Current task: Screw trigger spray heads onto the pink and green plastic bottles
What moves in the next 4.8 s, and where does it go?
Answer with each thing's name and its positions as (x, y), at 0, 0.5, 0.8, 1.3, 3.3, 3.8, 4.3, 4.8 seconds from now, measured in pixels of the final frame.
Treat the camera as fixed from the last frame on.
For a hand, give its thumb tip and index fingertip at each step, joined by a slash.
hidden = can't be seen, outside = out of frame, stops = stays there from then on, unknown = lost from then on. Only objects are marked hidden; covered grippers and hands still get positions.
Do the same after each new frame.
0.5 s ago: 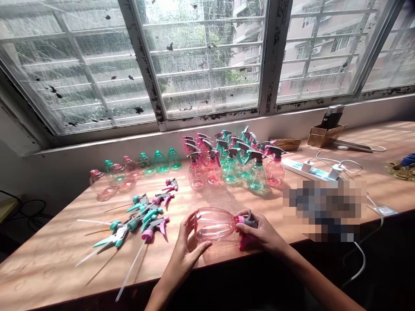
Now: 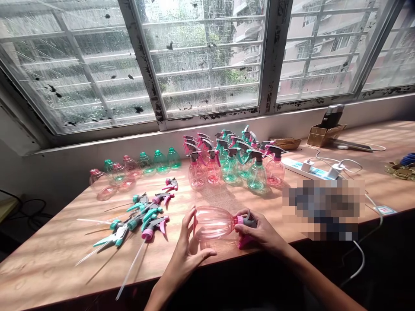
left hand: (213, 248)/(196, 211) (205, 236)/(195, 208) (211, 244)/(196, 209) (211, 242)/(196, 208) unknown

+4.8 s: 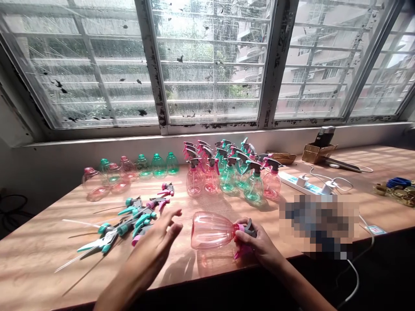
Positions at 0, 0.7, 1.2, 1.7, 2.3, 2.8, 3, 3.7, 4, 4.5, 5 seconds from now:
left hand: (183, 226)/(185, 214) (198, 243)/(197, 221) (196, 240)/(197, 222) (198, 238)/(196, 219) (201, 242)/(196, 223) (200, 239)/(197, 223) (199, 239)/(197, 224) (206, 246)/(194, 214) (205, 247)/(195, 214) stops

